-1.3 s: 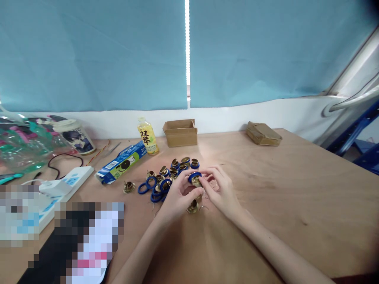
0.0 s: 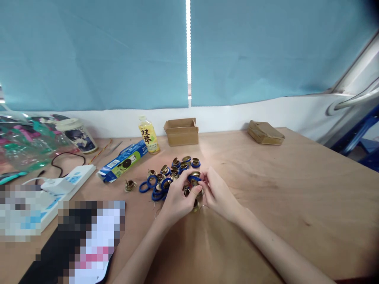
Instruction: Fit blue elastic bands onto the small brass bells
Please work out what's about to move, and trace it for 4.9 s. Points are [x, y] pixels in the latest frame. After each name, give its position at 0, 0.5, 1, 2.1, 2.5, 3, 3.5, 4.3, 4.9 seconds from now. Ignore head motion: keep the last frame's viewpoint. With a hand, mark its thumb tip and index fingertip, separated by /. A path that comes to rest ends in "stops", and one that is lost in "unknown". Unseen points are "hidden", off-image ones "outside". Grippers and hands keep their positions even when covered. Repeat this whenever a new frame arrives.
small brass bell: [195, 176] [197, 178] [201, 177] [198, 182] [196, 179] [200, 180] [177, 172] hidden hidden
small brass bell: [195, 161] [195, 161] [195, 161] [195, 161] [195, 161] [195, 161] [195, 161] [195, 161] [195, 170]
left hand: [198, 186]/[201, 172] [200, 187]/[196, 171] [198, 183]/[195, 179] [195, 178]/[200, 174] [198, 180]/[198, 175] [203, 183]/[202, 177] [181, 174]/[181, 166] [180, 174]/[178, 167] [190, 171]/[198, 172]
right hand: [203, 183]/[201, 183] [205, 174]/[205, 174] [203, 171]/[208, 180] [196, 191]/[202, 192] [200, 182]/[200, 186] [201, 186]/[210, 193] [213, 177]/[213, 181] [203, 167]/[199, 164] [205, 172]/[197, 168]

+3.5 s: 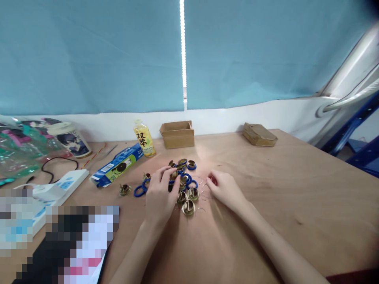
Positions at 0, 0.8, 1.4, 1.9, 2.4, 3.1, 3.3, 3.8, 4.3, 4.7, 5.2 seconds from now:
small brass bell: [191, 163] [191, 163] [191, 173] [193, 182] [194, 186] [194, 188] [193, 182] [193, 178] [196, 182] [197, 180] [198, 180]
blue elastic band: [191, 167] [191, 167] [191, 174] [191, 178] [193, 181] [193, 183] [193, 182] [191, 182] [192, 186] [175, 178] [168, 176]
left hand: [177, 177]/[177, 169] [176, 177]/[175, 170] [186, 174]/[194, 174] [196, 184]/[198, 174] [199, 195]/[201, 178] [196, 194]/[200, 183] [196, 191]/[199, 180] [190, 184]/[189, 173] [194, 182]/[192, 182] [176, 175]/[176, 173] [169, 175]/[166, 167]
right hand: [210, 179]/[209, 183] [199, 170]/[195, 166] [200, 174]/[193, 171] [201, 184]/[196, 174] [203, 184]/[197, 180] [202, 187]/[200, 187] [202, 188]/[200, 189] [207, 178]/[203, 174] [200, 180]/[198, 181] [202, 177]/[207, 183] [201, 178]/[208, 182]

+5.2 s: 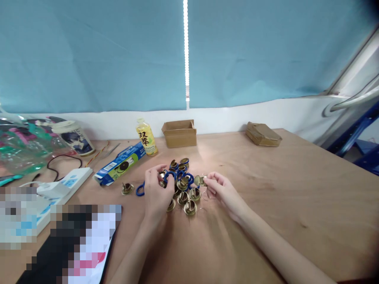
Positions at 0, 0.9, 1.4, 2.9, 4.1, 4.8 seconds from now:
small brass bell: [200, 181] [196, 186] [195, 187] hidden hidden hidden
small brass bell: [184, 161] [184, 161] [184, 161] [188, 158] [195, 184] [198, 189]
blue elastic band: [185, 164] [185, 164] [185, 164] [187, 159] [194, 179] [196, 184]
left hand: [170, 174]/[167, 167] [196, 184]/[200, 181] [198, 188]/[201, 186] [184, 181]/[187, 178] [200, 192]/[200, 176] [199, 191]/[203, 179]
right hand: [203, 178]/[210, 183] [196, 191]/[199, 201] [198, 196]/[207, 202] [189, 160]/[188, 160] [203, 184]/[201, 179] [205, 188]/[203, 188]

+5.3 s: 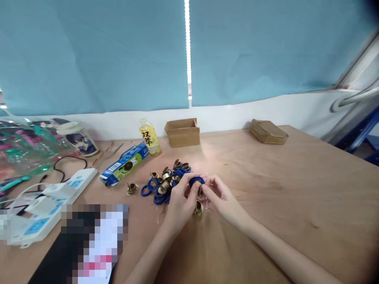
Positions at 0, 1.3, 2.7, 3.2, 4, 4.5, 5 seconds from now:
small brass bell: [198, 188] [201, 183] [214, 176] [205, 188] [204, 188] [172, 178] hidden
left hand: [199, 182]/[202, 176] [208, 191]/[208, 178] [189, 177]/[191, 173] [208, 185]/[212, 181] [208, 185]/[211, 185] [183, 173]/[179, 170] [182, 175]/[180, 167]
right hand: [204, 184]/[207, 189] [210, 191]/[208, 192] [209, 180]/[222, 184] [201, 199]/[216, 201] [205, 196]/[212, 204] [217, 180]/[215, 186] [214, 182]/[209, 177]

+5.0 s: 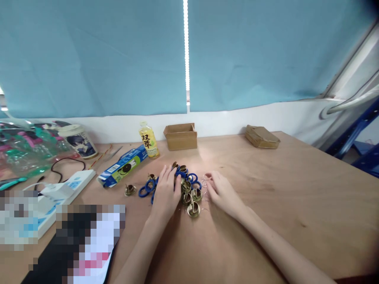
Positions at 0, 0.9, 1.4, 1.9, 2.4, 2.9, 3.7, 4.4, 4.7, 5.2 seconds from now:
small brass bell: [183, 168] [192, 172] [194, 183] [195, 187] [196, 188] [199, 190] [195, 185] [198, 183] [205, 178] [204, 179]
blue elastic band: [184, 171] [192, 176] [193, 178] [194, 183] [195, 182] [198, 186] [195, 185] [197, 188] [173, 185] hidden
left hand: [180, 177]/[178, 168] [189, 172]/[195, 178] [195, 181]/[197, 177] [200, 186]/[199, 183] [200, 195]/[201, 179] [198, 198]/[203, 182] [197, 192]/[201, 181] [197, 186]/[192, 185] [184, 178]/[180, 178] [186, 177]/[183, 176]
right hand: [210, 183]/[205, 178] [197, 168]/[195, 172] [200, 185]/[196, 176] [202, 188]/[199, 179] [204, 186]/[201, 180] [206, 189]/[204, 187] [203, 192]/[201, 192] [201, 181]/[205, 185] [208, 172]/[212, 181] [203, 178]/[209, 184]

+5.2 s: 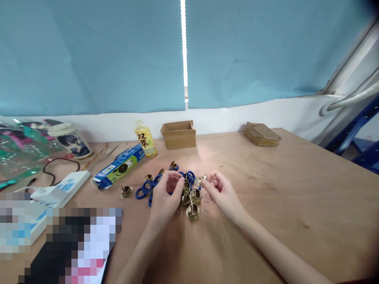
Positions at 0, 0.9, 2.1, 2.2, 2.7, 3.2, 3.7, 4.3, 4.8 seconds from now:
small brass bell: [203, 181] [194, 191] [160, 175] [161, 176] hidden hidden hidden hidden hidden
small brass bell: [172, 165] [172, 165] [172, 165] [172, 165] [172, 165] [178, 156] [190, 182] stops
blue elastic band: [174, 168] [174, 168] [174, 168] [174, 168] [174, 168] [178, 161] [188, 180] stops
left hand: [184, 179]/[181, 177] [201, 196]/[197, 187] [165, 174]/[162, 166] [164, 173]/[164, 165] [156, 171]/[158, 164] [159, 170]/[162, 166] [193, 181]/[196, 174] [198, 187]/[199, 174] [198, 188]/[200, 174]
right hand: [202, 180]/[208, 186] [197, 193]/[201, 204] [205, 185]/[203, 185] [205, 186]/[203, 187] [184, 161]/[175, 159] [182, 154]/[179, 156] [200, 178]/[195, 179] [198, 186]/[195, 177] [197, 182]/[195, 178]

